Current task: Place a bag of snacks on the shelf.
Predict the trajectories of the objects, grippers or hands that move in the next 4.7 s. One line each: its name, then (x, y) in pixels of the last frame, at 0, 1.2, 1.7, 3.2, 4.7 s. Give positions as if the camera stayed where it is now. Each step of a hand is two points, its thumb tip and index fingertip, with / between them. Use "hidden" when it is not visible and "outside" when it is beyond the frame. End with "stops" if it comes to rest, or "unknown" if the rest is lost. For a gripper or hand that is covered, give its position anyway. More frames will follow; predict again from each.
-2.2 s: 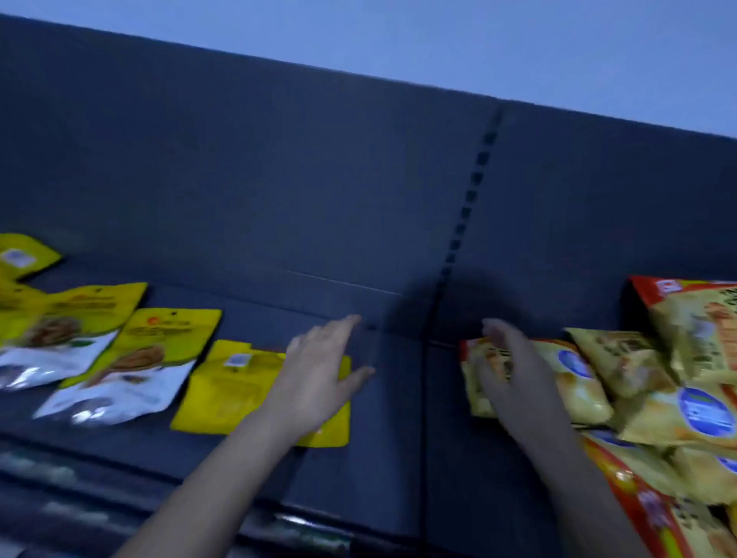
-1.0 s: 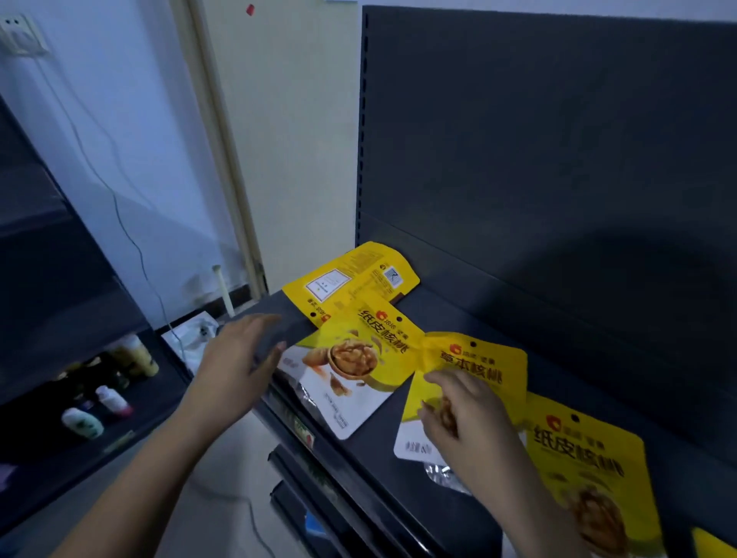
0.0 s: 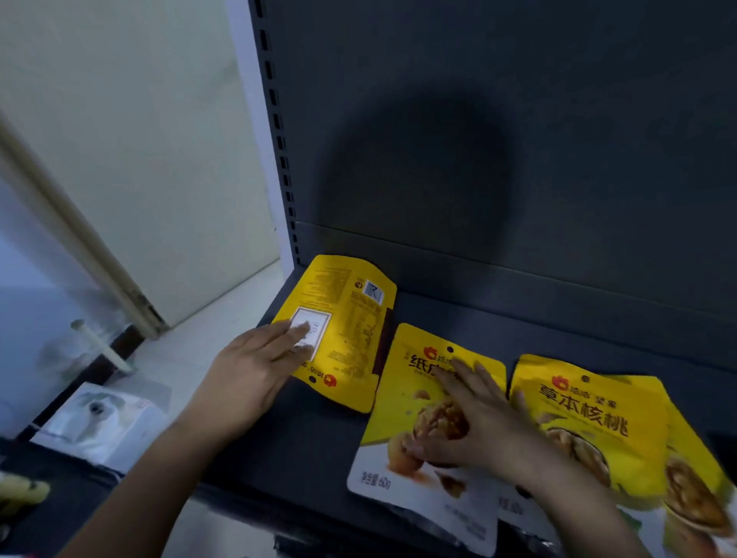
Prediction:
yellow walnut pouch: (337, 330) (428, 256) (426, 254) (438, 195) (438, 195)
yellow walnut pouch: (432, 431) (517, 449) (517, 449) (435, 309) (432, 221)
yellow herbal walnut pouch with leaf picture: (587, 437) (587, 437) (587, 437) (587, 437) (691, 522)
left hand: (301, 361)/(305, 353) (392, 308)/(372, 281) (391, 304)/(362, 270) (413, 373)/(357, 287) (687, 551)/(610, 466)
right hand: (420, 456)/(427, 359) (427, 310)/(441, 302) (435, 313)/(455, 290) (416, 379)/(467, 330) (732, 534)/outside

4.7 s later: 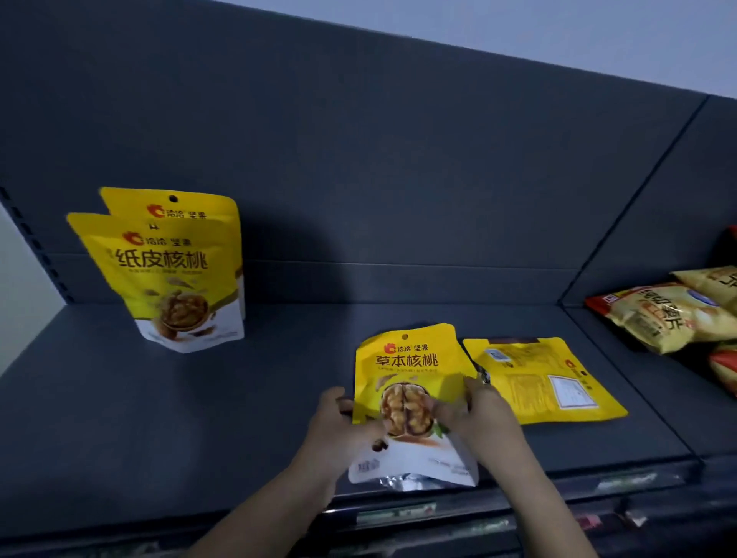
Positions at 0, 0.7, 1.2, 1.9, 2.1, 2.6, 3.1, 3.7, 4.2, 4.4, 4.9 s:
yellow herbal walnut pouch with leaf picture: (409, 405) (217, 336) (185, 300) (153, 233) stops
yellow walnut pouch: (415, 376) (415, 376) (415, 376) (390, 392) (413, 396) (435, 383) (277, 327) (150, 318) (147, 314) (148, 257) (148, 257)
left hand: (390, 420)/(355, 387) (210, 385)/(148, 308) (168, 359)/(130, 311) (301, 409)/(295, 361) (390, 459)/(364, 392) (436, 425)/(436, 400) (254, 386)/(244, 335) (174, 383)/(121, 342) (162, 402)/(107, 356) (176, 430)/(164, 386) (496, 383)/(470, 351)
right hand: (424, 400)/(456, 399) (238, 385)/(286, 301) (202, 359)/(233, 320) (358, 374)/(373, 335) (447, 415)/(473, 366) (440, 427)/(460, 430) (282, 412)/(318, 364) (174, 381)/(215, 360) (197, 384)/(221, 332) (269, 385)/(294, 342) (549, 416)/(562, 376)

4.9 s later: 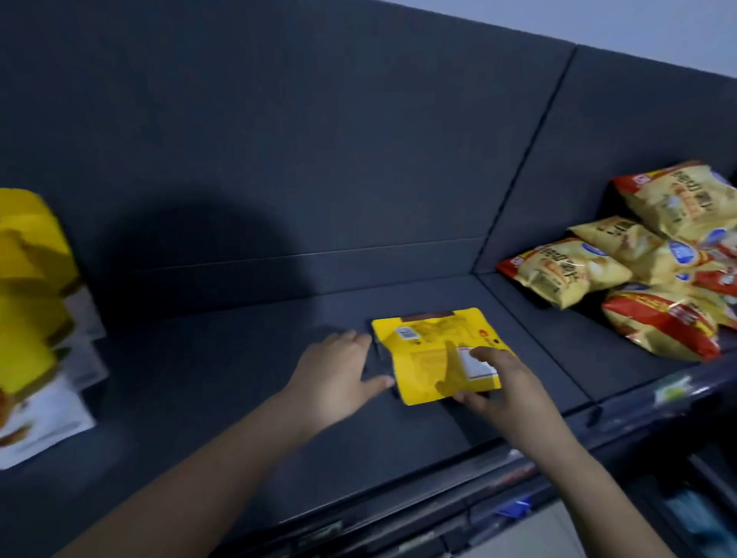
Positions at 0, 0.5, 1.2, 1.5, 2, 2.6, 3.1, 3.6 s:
yellow walnut pouch: (440, 354) (443, 354) (158, 415) (19, 461) outside outside outside outside
left hand: (395, 373)/(370, 341) (442, 358)/(403, 310) (185, 445)/(192, 400) (7, 517)/(28, 486) outside outside outside outside
right hand: (455, 395)/(465, 351) (468, 387)/(453, 350) (168, 395)/(118, 361) (74, 519)/(102, 411) (16, 477)/(54, 417) outside outside/(20, 404) (27, 525)/(60, 447)

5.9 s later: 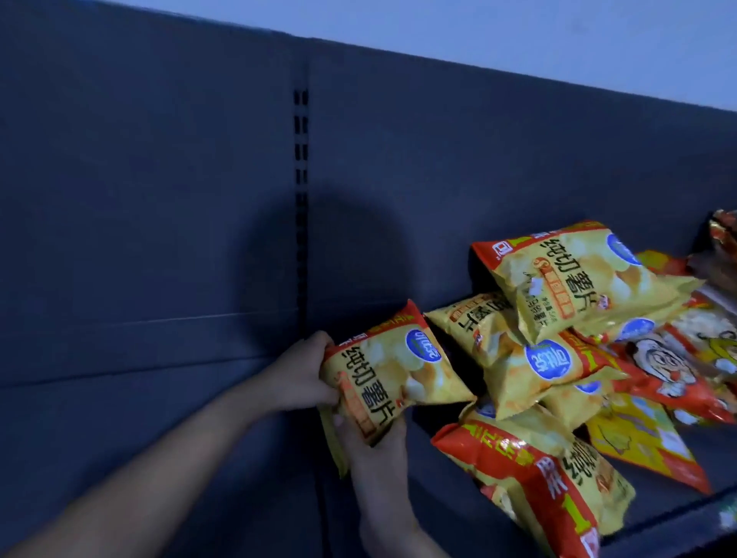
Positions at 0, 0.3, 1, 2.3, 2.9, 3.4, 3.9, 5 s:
yellow and red potato chip bag: (391, 377) (239, 402) outside outside stops
yellow and red potato chip bag: (544, 368) (544, 368) (544, 368) (544, 368) (544, 368) (484, 371) (221, 436) outside
left hand: (337, 396)/(339, 357) (202, 489)/(171, 435) outside outside (380, 452)/(379, 378) (481, 403)/(451, 364) (192, 471)/(185, 423) outside

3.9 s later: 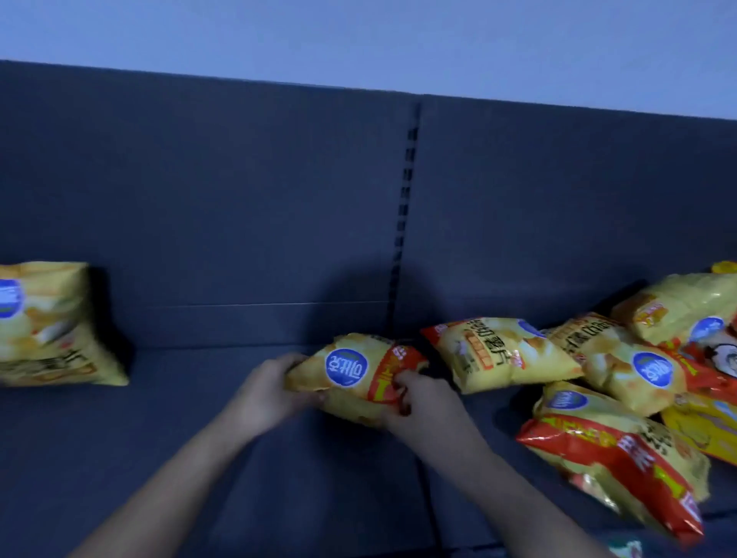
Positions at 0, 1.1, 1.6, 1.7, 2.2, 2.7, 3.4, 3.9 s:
yellow and red potato chip bag: (357, 377) (156, 416) outside outside outside outside outside outside
left hand: (333, 403)/(320, 375) (151, 451)/(126, 404) outside outside outside outside (123, 488)/(155, 412) (411, 404)/(406, 344)
right hand: (375, 407)/(391, 399) (163, 424)/(186, 406) outside/(59, 398) outside/(48, 391) (42, 426)/(56, 366) (35, 441)/(59, 381) (219, 479)/(268, 430) (439, 429)/(503, 417)

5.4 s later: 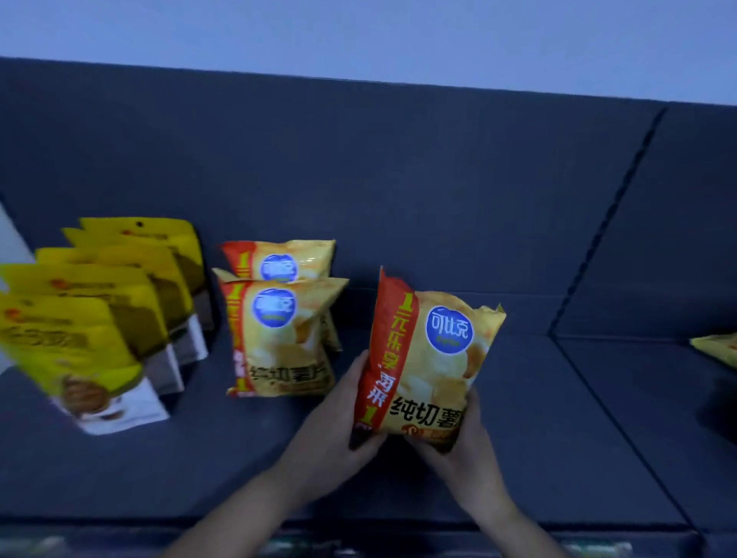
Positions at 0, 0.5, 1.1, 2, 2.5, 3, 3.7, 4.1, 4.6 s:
yellow and red potato chip bag: (428, 362) (252, 391) (266, 387) stops
yellow and red potato chip bag: outside outside outside outside outside outside (521, 355) (454, 326) (448, 310)
left hand: (395, 432)/(374, 343) (251, 465)/(220, 379) (249, 474)/(232, 373) (308, 514)/(287, 483) (669, 463)/(652, 415) outside (526, 392)/(504, 371) (440, 383)/(423, 332) (415, 354)/(411, 314)
right hand: (404, 436)/(441, 377) (259, 464)/(300, 371) (270, 478)/(324, 366) (374, 480)/(392, 397) (734, 478)/outside outside (540, 409)/(544, 365) (462, 383)/(473, 328) (458, 366)/(467, 322)

